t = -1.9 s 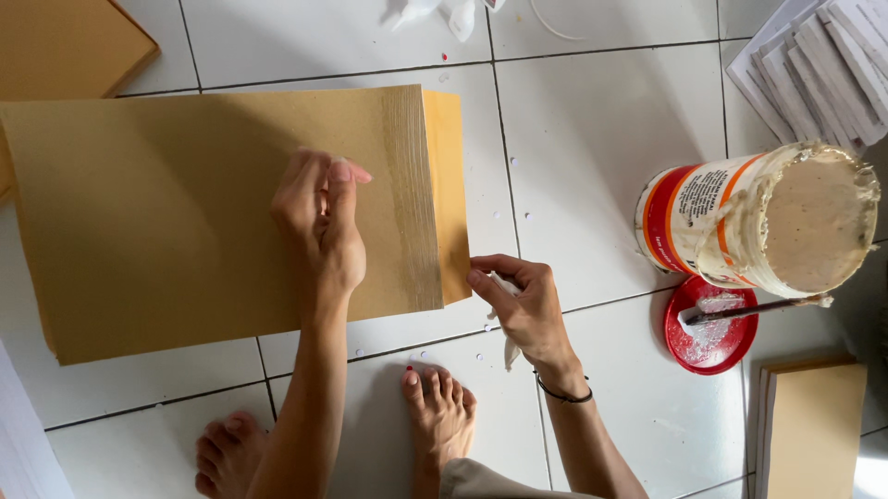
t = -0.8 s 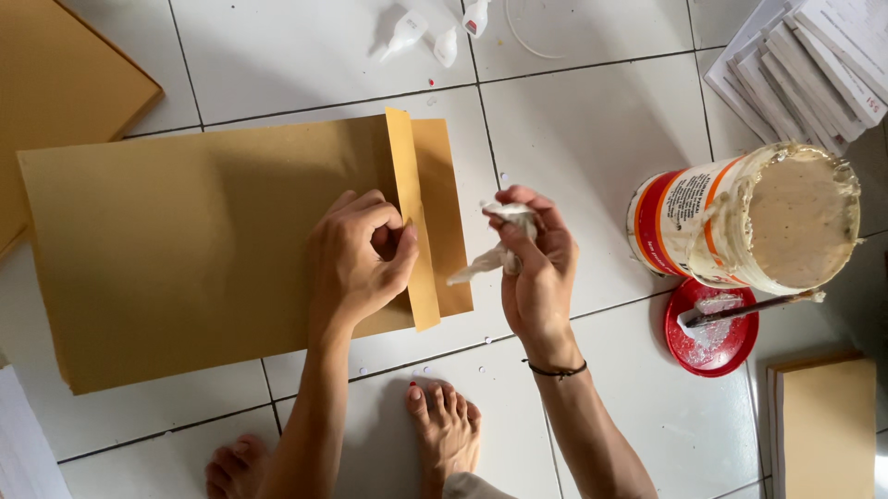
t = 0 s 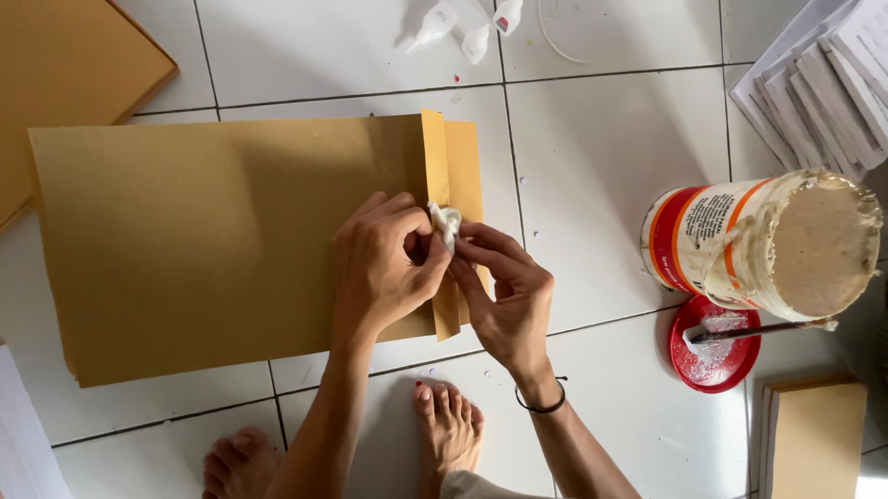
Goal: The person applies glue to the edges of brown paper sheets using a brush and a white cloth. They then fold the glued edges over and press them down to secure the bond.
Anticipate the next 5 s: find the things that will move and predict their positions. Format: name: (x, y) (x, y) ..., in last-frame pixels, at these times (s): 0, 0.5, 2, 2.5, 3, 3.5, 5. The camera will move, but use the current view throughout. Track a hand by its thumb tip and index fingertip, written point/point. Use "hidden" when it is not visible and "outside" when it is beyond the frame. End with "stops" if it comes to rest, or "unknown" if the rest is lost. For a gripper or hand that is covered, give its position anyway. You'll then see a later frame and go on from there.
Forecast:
crumpled white cloth: (445, 222) (449, 248) (438, 211) (419, 109) (444, 314) (456, 239) (445, 255)
left hand: (442, 245)/(422, 267) (436, 238)/(417, 258) (424, 208)/(414, 220) (425, 207)/(415, 217) (420, 207)/(410, 222) (434, 246)/(414, 262) (435, 259)/(417, 269)
right hand: (457, 266)/(455, 248) (448, 279)/(456, 267) (442, 211)/(444, 202) (437, 119)/(436, 111) (446, 316)/(446, 312) (456, 241)/(461, 229) (453, 270)/(454, 251)

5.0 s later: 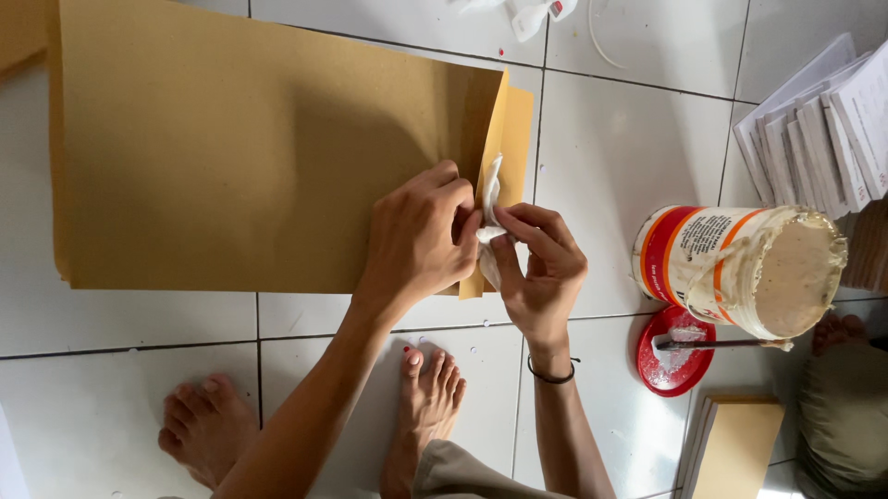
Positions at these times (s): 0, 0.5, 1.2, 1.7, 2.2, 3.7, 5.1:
crumpled white cloth: (490, 222) (447, 297) (474, 253) (475, 107) (482, 97) (472, 136) (499, 94)
left hand: (479, 224)/(460, 230) (464, 225)/(444, 191) (480, 40)/(463, 43) (479, 19)/(449, 65) (478, 8)/(445, 75) (482, 15)/(443, 87) (488, 16)/(442, 83)
right hand: (494, 238)/(501, 219) (475, 309)/(457, 312) (472, 284)/(460, 272) (478, 142)/(468, 135) (485, 130)/(476, 129) (480, 158)/(480, 154) (497, 115)/(501, 107)

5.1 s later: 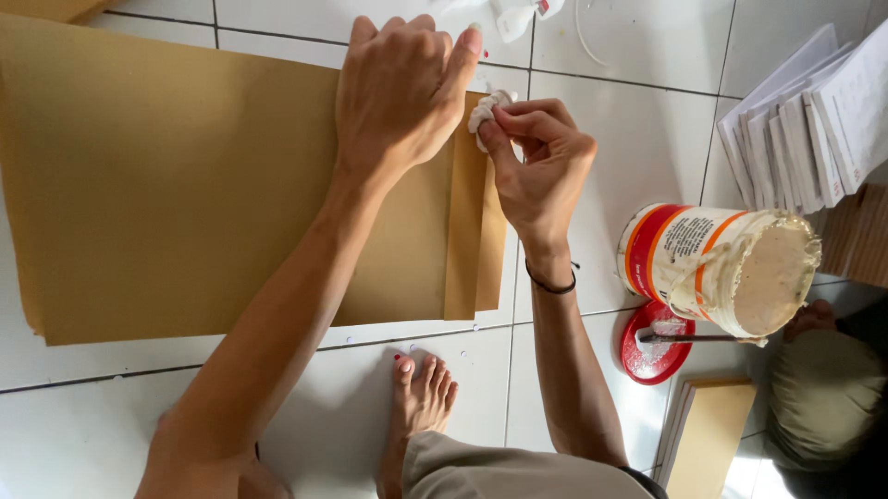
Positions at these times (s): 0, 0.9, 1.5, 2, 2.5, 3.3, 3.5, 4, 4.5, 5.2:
crumpled white cloth: (487, 115) (471, 291) (480, 82) (444, 187) (471, 156) (463, 241) (417, 356) (510, 279) stops
brown paper booklet with folded edge: (250, 187) (250, 187) (250, 187) (250, 187) (250, 187) (250, 187) (250, 187) (250, 187) (250, 187) outside
left hand: (474, 38)/(428, 103) (474, 37)/(432, 103) (467, 36)/(423, 108) (473, 36)/(431, 102) (459, 41)/(415, 106) (484, 61)/(454, 77) (503, 239)/(496, 213) (489, 373)/(483, 334) (337, 325)/(398, 278) unknown
right hand: (485, 136)/(489, 129) (467, 312)/(474, 315) (469, 112)/(470, 123) (446, 208)/(442, 229) (472, 187)/(485, 193) (470, 277)/(483, 289) (428, 368)/(436, 372) (520, 321)/(536, 305) (537, 315)/(543, 306) outside

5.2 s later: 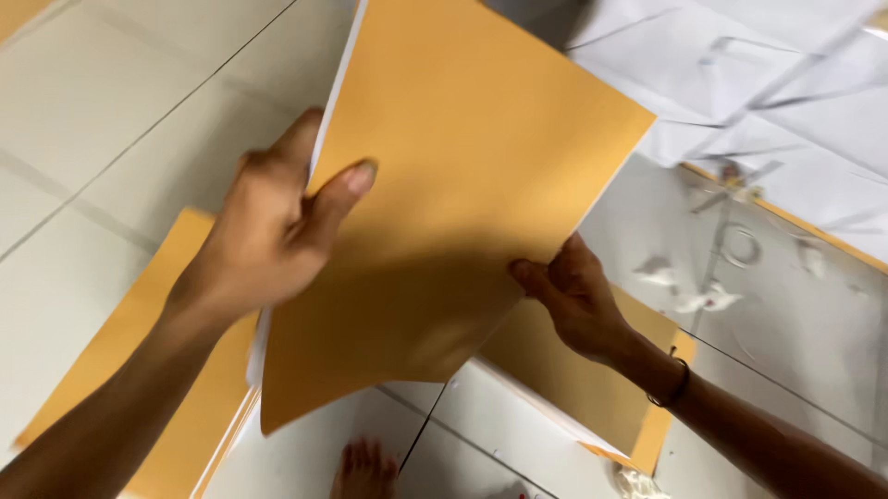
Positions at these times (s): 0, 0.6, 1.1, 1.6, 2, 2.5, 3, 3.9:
brown paper booklet with folded edge: (437, 208) (189, 372) (196, 360) (203, 352) (206, 344) (206, 344) (206, 344) hidden
left hand: (365, 180)/(337, 177) (145, 288)/(143, 282) (155, 279)/(154, 271) (158, 279)/(158, 279) (139, 275)/(137, 285) (144, 291)/(101, 315) (218, 242)/(205, 275) (690, 347)/(691, 314)
right hand: (518, 273)/(527, 260) (235, 377)/(252, 383) (247, 371)/(267, 368) (228, 375)/(292, 334) (220, 415)/(291, 350) (190, 416)/(282, 351) (333, 365)/(370, 294) (640, 474)/(672, 467)

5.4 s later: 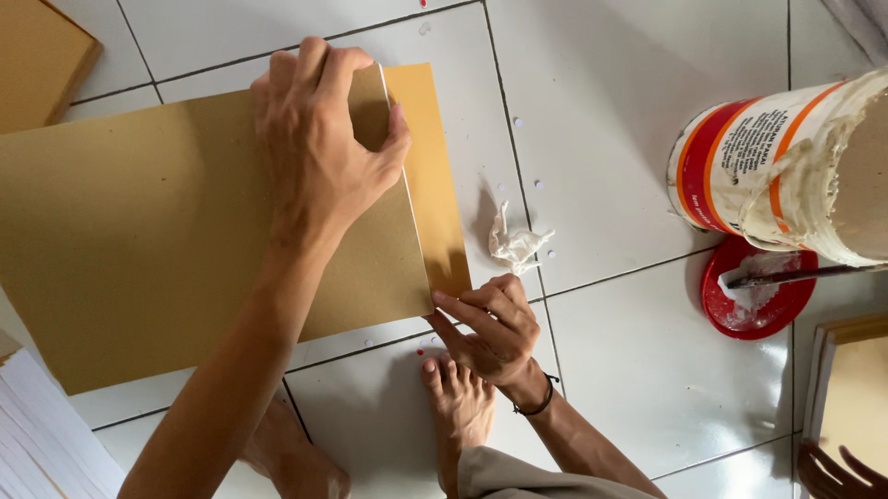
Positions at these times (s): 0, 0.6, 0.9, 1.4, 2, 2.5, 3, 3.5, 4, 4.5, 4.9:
dark-handled glue brush: (808, 274) (808, 274) (808, 274) (808, 274) (808, 274) (811, 267) (852, 313) (853, 307) (813, 288) (584, 269) (499, 216)
left hand: (397, 118)/(369, 79) (394, 118)/(366, 82) (395, 119)/(367, 83) (396, 113)/(367, 71) (387, 118)/(385, 101) (374, 114)/(380, 93) (384, 108)/(384, 95) (384, 105)/(382, 95) (382, 105)/(381, 95) (339, 78)/(343, 91) (353, 44)/(347, 80)
right hand: (429, 315)/(440, 305) (418, 323)/(437, 308) (422, 317)/(436, 308) (445, 291)/(459, 270) (622, 290)/(636, 279) (824, 284)/(824, 286) (441, 385)/(436, 373) (440, 384)/(435, 371) (439, 380)/(435, 372) (647, 279)/(636, 281) (537, 196)/(523, 205)

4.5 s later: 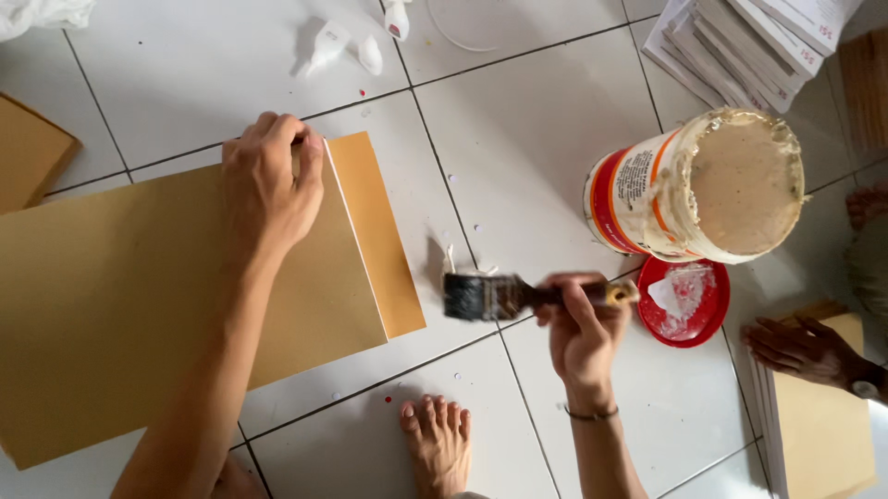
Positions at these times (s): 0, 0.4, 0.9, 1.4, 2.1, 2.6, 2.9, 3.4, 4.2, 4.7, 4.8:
dark-handled glue brush: (534, 295) (445, 239) (434, 151) (446, 256) (427, 251) (469, 243) (474, 311) (432, 175) (430, 163) (407, 112) (408, 140)
left hand: (313, 149)/(317, 158) (324, 124)/(319, 151) (322, 115)/(318, 153) (322, 117)/(316, 149) (320, 113)/(310, 153) (320, 114)/(309, 153) (320, 113)/(307, 154) (319, 114)/(309, 150) (229, 79)/(267, 109) (218, 73)/(268, 108) (219, 74)/(267, 107)
right hand: (582, 293)/(574, 296) (477, 227)/(468, 237) (470, 139)/(458, 153) (472, 243)/(469, 253) (437, 271)/(440, 274) (507, 243)/(505, 252) (501, 302)/(499, 315) (449, 165)/(448, 177) (453, 141)/(458, 154) (418, 100)/(436, 109) (429, 131)/(441, 144)

